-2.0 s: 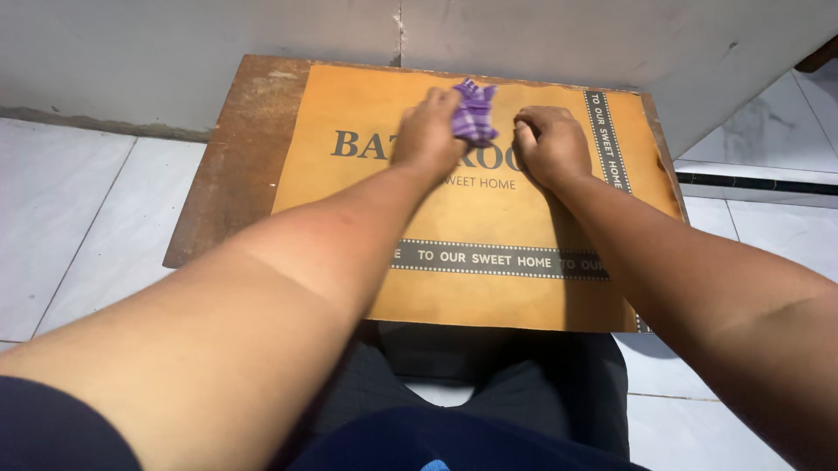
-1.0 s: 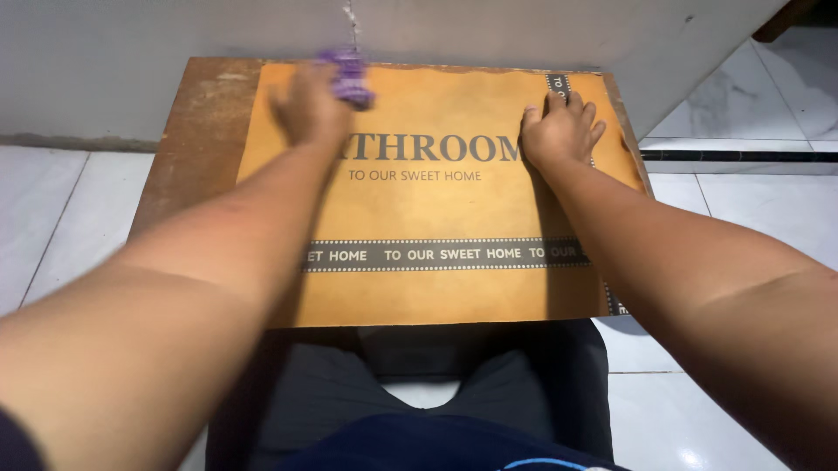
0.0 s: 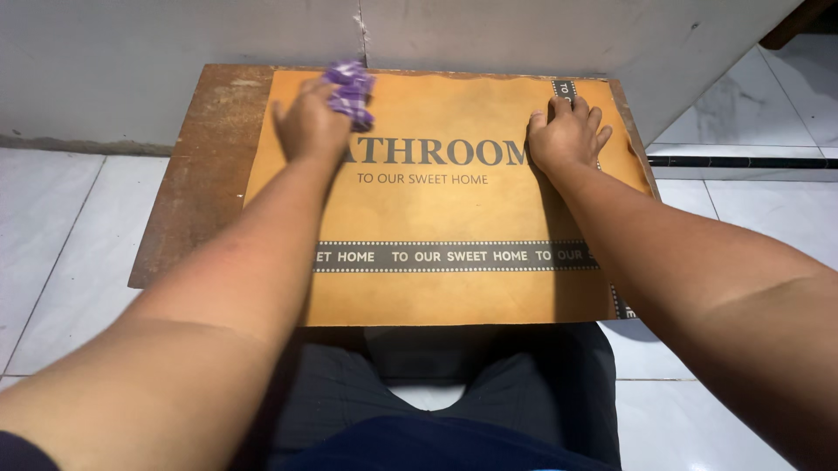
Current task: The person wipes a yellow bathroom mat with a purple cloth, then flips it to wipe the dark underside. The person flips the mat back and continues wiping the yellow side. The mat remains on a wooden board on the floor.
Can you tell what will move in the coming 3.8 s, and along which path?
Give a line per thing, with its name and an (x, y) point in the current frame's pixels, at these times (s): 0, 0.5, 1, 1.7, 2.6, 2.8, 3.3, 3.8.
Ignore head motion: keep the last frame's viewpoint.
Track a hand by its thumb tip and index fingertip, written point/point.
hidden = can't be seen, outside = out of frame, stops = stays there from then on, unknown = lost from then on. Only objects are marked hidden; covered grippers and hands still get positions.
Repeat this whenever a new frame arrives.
purple checked cloth: (348, 94) (483, 150) (340, 103) (417, 117) (334, 112) (319, 62) (496, 159) (314, 61)
left hand: (339, 104)/(336, 86) (490, 176)/(494, 146) (329, 113)/(330, 97) (418, 142)/(421, 121) (364, 124)/(352, 90) (324, 97)/(326, 67) (498, 170)/(504, 146) (305, 63)/(304, 34)
right hand: (537, 115)/(554, 101) (556, 117)/(554, 106) (586, 128)/(572, 109) (558, 104)/(615, 89) (560, 111)/(582, 91) (563, 113)/(585, 96) stops

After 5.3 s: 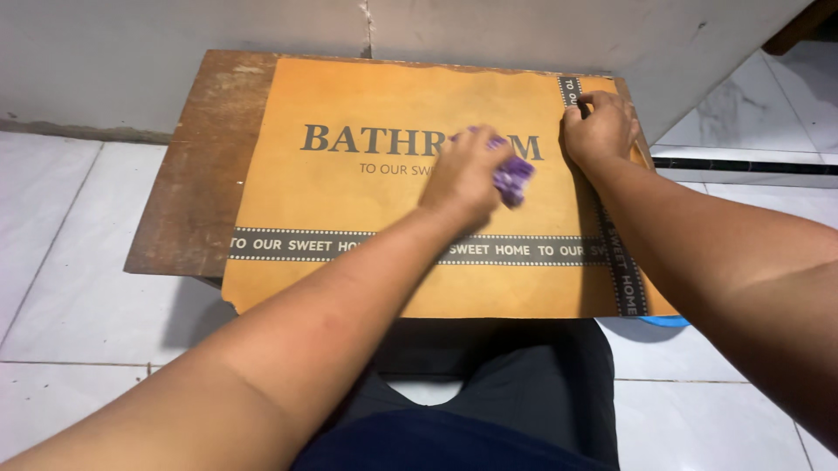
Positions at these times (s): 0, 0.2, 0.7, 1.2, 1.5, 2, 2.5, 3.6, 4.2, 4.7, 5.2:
purple checked cloth: (507, 171) (424, 136) (427, 55) (424, 135) (297, 91) (484, 176) (227, 100) (427, 112) (241, 133) (514, 215) (353, 118)
left hand: (505, 195)/(509, 167) (422, 146)/(419, 119) (409, 78)/(406, 45) (420, 146)/(418, 121) (279, 90)/(283, 77) (484, 191)/(479, 161) (229, 107)/(214, 97) (406, 124)/(407, 97) (247, 159)/(242, 126) (510, 214)/(520, 198) (343, 120)/(355, 104)
right hand: (574, 110)/(586, 102) (574, 111)/(585, 102) (576, 111)/(588, 103) (575, 112)/(586, 102) (576, 113)/(586, 104) (578, 114)/(589, 102) (578, 111)/(588, 99) (569, 109)/(585, 99) (567, 114)/(570, 109) stops

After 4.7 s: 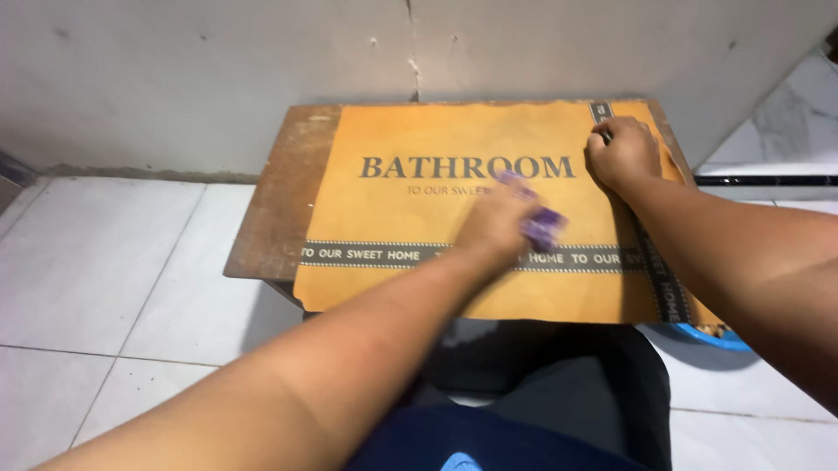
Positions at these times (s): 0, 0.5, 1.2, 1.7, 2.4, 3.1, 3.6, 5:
purple checked cloth: (538, 220) (397, 144) (562, 207) (332, 215) (566, 126) (340, 77) (467, 144) (499, 156)
left hand: (534, 218)/(543, 204) (390, 146)/(399, 132) (564, 222)/(565, 189) (318, 247)/(324, 207) (547, 130)/(580, 101) (335, 86)/(330, 62) (483, 178)/(497, 148) (531, 179)/(512, 128)

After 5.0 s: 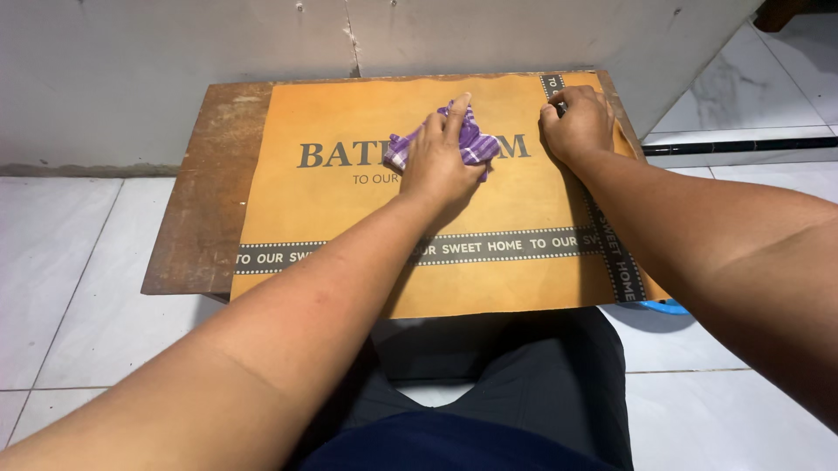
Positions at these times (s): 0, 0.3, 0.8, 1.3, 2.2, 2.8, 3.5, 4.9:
purple checked cloth: (452, 141) (447, 136) (403, 127) (484, 151) (382, 138) (526, 122) (376, 116) (341, 77)
left hand: (488, 165)/(464, 109) (487, 173)/(471, 131) (410, 152)/(387, 117) (500, 180)/(496, 130) (410, 158)/(402, 129) (520, 153)/(530, 118) (394, 147)/(380, 116) (345, 79)/(338, 60)

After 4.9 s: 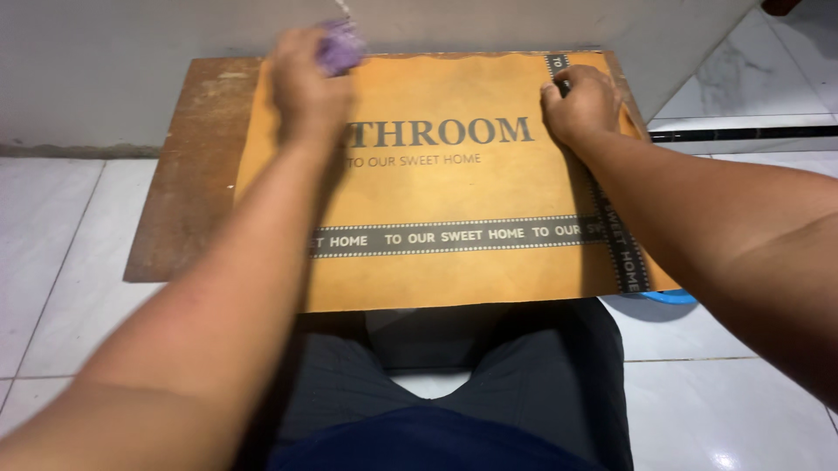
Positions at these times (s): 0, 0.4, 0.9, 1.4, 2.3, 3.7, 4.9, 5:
purple checked cloth: (339, 48) (484, 135) (303, 87) (466, 129) (496, 134) (400, 91) (367, 91) (333, 85)
left hand: (343, 51)/(336, 30) (493, 181)/(489, 136) (317, 100)/(305, 75) (476, 171)/(470, 131) (505, 169)/(507, 128) (414, 125)/(399, 88) (378, 124)/(359, 91) (348, 113)/(325, 77)

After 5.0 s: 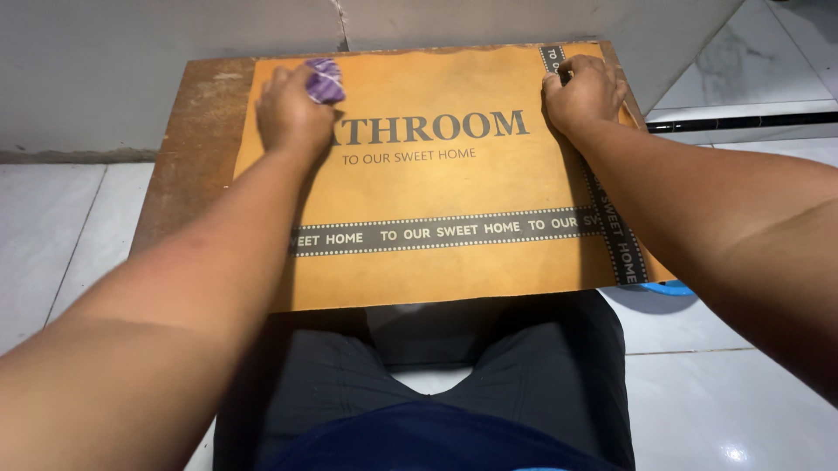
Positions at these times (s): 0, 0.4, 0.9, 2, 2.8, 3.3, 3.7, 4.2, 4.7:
purple checked cloth: (323, 82) (504, 74) (383, 93) (317, 59) (373, 67) (504, 73) (432, 115) (410, 67) (424, 107)
left hand: (340, 110)/(315, 74) (494, 98)/(496, 57) (396, 128)/(381, 95) (328, 86)/(308, 51) (386, 102)/(366, 68) (491, 90)/(492, 55) (447, 156)/(431, 105) (408, 79)/(406, 53) (431, 140)/(420, 103)

